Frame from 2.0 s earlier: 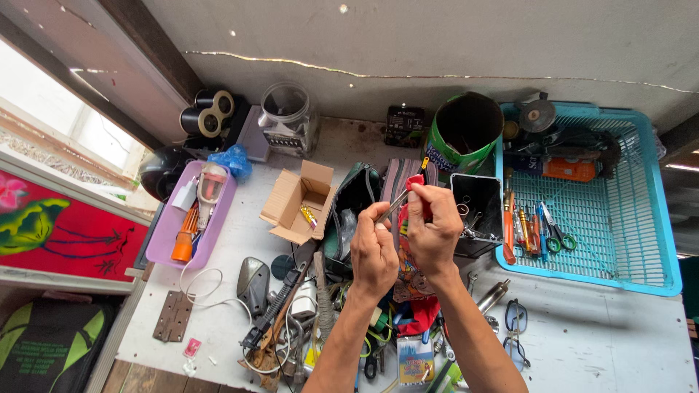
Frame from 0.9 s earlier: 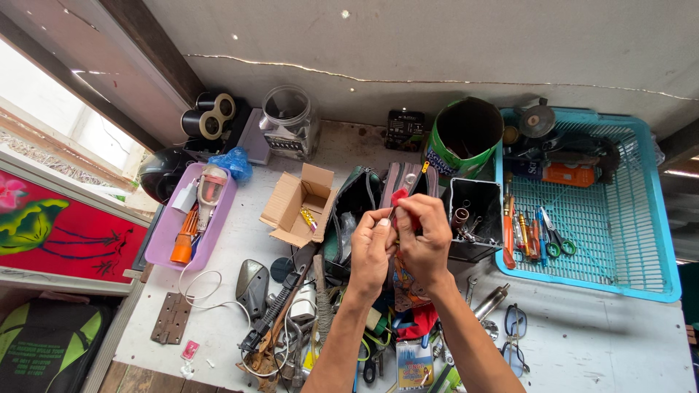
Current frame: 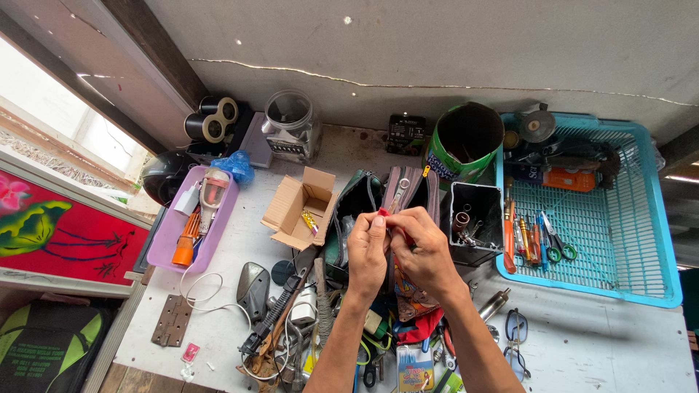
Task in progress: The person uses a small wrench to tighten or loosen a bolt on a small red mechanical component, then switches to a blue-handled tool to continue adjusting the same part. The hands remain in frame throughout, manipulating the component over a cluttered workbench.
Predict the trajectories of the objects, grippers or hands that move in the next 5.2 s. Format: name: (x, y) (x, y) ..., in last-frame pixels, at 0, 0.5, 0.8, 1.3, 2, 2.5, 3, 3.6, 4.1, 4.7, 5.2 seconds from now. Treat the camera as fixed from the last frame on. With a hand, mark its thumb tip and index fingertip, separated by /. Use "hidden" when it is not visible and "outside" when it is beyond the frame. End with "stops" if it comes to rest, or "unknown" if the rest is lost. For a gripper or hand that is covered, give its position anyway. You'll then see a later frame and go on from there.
left hand: (379, 218)/(390, 221) (386, 223)/(388, 215) (389, 227)/(393, 220) (392, 225)/(384, 208) (386, 229)/(392, 216) (393, 228)/(394, 218) (399, 232)/(394, 220) (390, 226)/(388, 218) (392, 228)/(391, 223) (386, 225)/(395, 226) (386, 226)/(392, 222)
right hand: (393, 230)/(388, 219) (411, 220)/(402, 219) (397, 225)/(398, 216) (408, 218)/(413, 211) (397, 227)/(393, 216) (409, 211)/(411, 206) (415, 204)/(417, 197) (401, 214)/(402, 207) (408, 209)/(412, 201) (408, 209)/(412, 202) (395, 219)/(397, 212)

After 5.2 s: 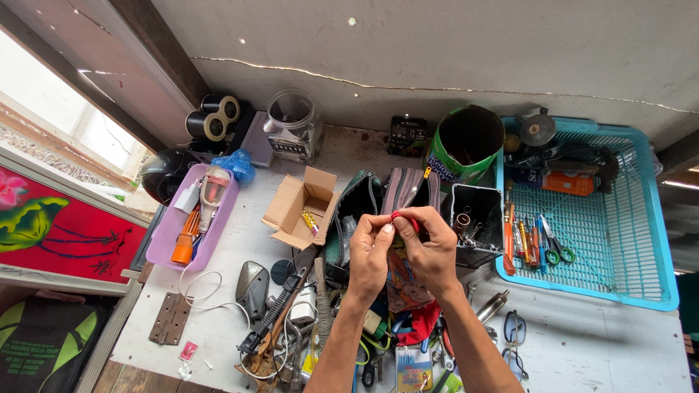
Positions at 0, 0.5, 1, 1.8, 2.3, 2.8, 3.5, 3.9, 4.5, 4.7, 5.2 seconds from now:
small silver combination wrench: (398, 209) (400, 214) (403, 218) (406, 220) (400, 226) (396, 226) (403, 224) (402, 226) (404, 229) stops
left hand: (388, 227)/(394, 222) (387, 223)/(396, 223) (389, 229)/(396, 226) (397, 232)/(398, 223) (391, 231)/(398, 226) (388, 231)/(396, 228) (387, 233)/(395, 232) (395, 231)/(404, 229) (398, 231)/(406, 230) (400, 236)/(405, 234) (393, 235)/(401, 234)
right hand: (397, 219)/(400, 212) (412, 209)/(415, 203) (419, 204)/(420, 194) (418, 203)/(419, 199) (428, 196)/(420, 192) (419, 204)/(412, 200) (438, 200)/(427, 196) (429, 205)/(424, 196) (435, 205)/(423, 208) (443, 202)/(428, 219) (437, 210)/(425, 208)

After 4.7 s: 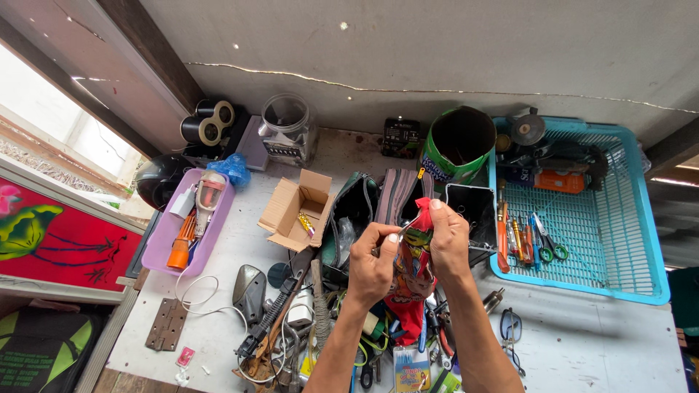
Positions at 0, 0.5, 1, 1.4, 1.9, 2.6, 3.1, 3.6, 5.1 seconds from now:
small silver combination wrench: (402, 231) (402, 228) (410, 223) (415, 226) (432, 226) (487, 210) (477, 201) (473, 208) (475, 290)
red printed cloth rag: (411, 270) (414, 269) (415, 268) (418, 269) (428, 269) (464, 270) (467, 265) (461, 265) (447, 331)
left hand: (394, 236)/(399, 233) (387, 234)/(395, 233) (394, 231)/(402, 229) (403, 236)/(408, 230) (415, 237)/(421, 232) (483, 218)/(485, 210) (478, 211)/(481, 177) (476, 202)/(480, 194) (476, 286)/(474, 276)
right hand: (436, 200)/(422, 217) (430, 208)/(418, 207) (441, 211)/(441, 204) (441, 210)/(441, 205) (458, 213)/(453, 205) (496, 215)/(492, 204) (485, 208)/(480, 198) (478, 212)/(476, 203) (482, 311)/(485, 303)

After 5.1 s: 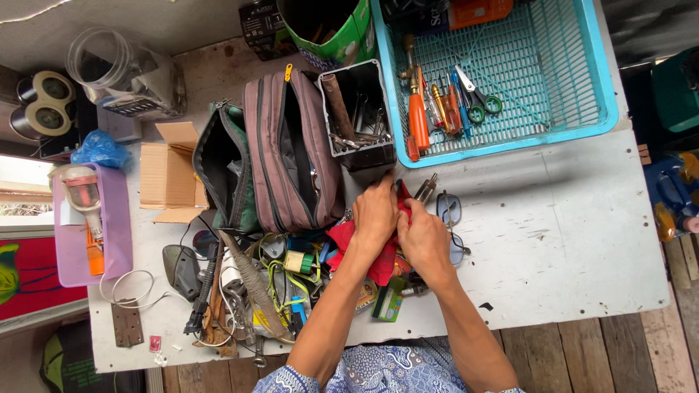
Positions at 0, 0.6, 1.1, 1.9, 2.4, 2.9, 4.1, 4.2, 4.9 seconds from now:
small silver combination wrench: (394, 192) (395, 198) (386, 196) (314, 194) (264, 194) (255, 185) (266, 189) (264, 190) (262, 179)
red printed cloth rag: (374, 246) (374, 249) (372, 253) (336, 235) (294, 233) (277, 235) (300, 230) (294, 233) (299, 215)
left hand: (394, 188)/(392, 176) (393, 194)/(383, 186) (393, 191)/(381, 182) (315, 191)/(304, 182) (267, 195)/(256, 174) (264, 183)/(255, 168) (258, 194)/(255, 182) (258, 191)/(256, 181) (263, 186)/(264, 172)
right hand: (403, 214)/(409, 202) (401, 221)/(408, 223) (396, 215)/(400, 213) (343, 191)/(338, 186) (282, 156)/(297, 154) (256, 175)/(254, 149) (271, 154)/(278, 154) (263, 158)/(267, 154) (293, 139)/(286, 130)

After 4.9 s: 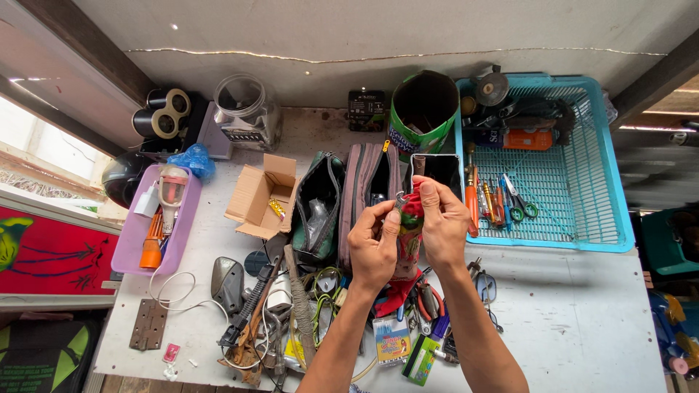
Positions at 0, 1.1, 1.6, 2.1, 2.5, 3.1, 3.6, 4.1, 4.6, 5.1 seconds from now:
small silver combination wrench: (394, 207) (382, 207) (379, 206) (386, 215) (383, 214) (387, 214) (388, 213) (390, 214) stops
red printed cloth rag: (407, 246) (398, 253) (403, 246) (402, 256) (401, 258) (402, 257) (402, 256) (404, 259) (407, 255) (407, 253)
left hand: (396, 213)/(395, 203) (382, 213)/(382, 203) (378, 212)/(378, 201) (390, 216)/(388, 206) (389, 216)/(387, 208) (394, 213)/(391, 204) (395, 213)/(392, 204) (395, 219)/(395, 208) stops
right hand: (426, 185)/(415, 178) (413, 196)/(383, 214) (425, 194)/(416, 200) (401, 205)/(398, 196) (400, 203)/(395, 201) (403, 203)/(397, 201) (404, 202)/(399, 205) (403, 197)/(402, 205) (410, 191)/(399, 204) (419, 196)/(402, 202)

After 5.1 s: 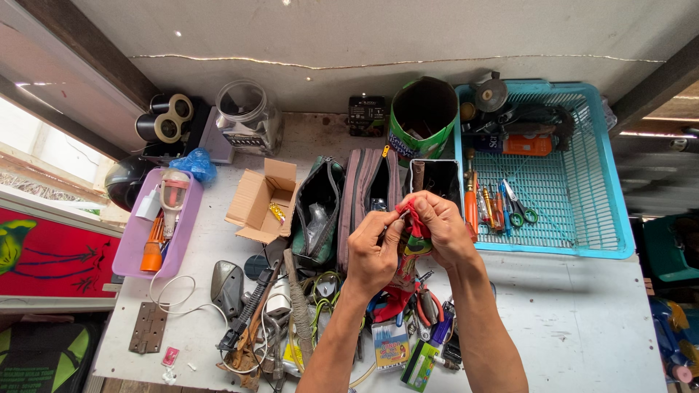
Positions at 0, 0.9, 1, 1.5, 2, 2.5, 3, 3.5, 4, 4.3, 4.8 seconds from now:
small silver combination wrench: (395, 221) (386, 218) (385, 216) (392, 214) (392, 213) (389, 211) (395, 207) (398, 206) (393, 207) (395, 201) (397, 202)
left hand: (399, 221)/(399, 213) (389, 216)/(390, 216) (388, 215)/(389, 216) (390, 218)/(392, 214) (390, 220)/(395, 206) (389, 218)/(389, 204) (390, 223)/(394, 201) (393, 219)/(397, 200) (386, 216)/(380, 196) (386, 216)/(382, 199) (383, 217)/(390, 216)
right hand: (419, 200)/(403, 206) (400, 200)/(394, 206) (395, 207)/(391, 206) (435, 187)/(419, 199) (396, 206)/(405, 198) (394, 209)/(392, 206) (401, 205)/(394, 202) (406, 199)/(403, 196) (392, 207)/(389, 205) (395, 205)/(392, 202) (398, 200)/(391, 198)

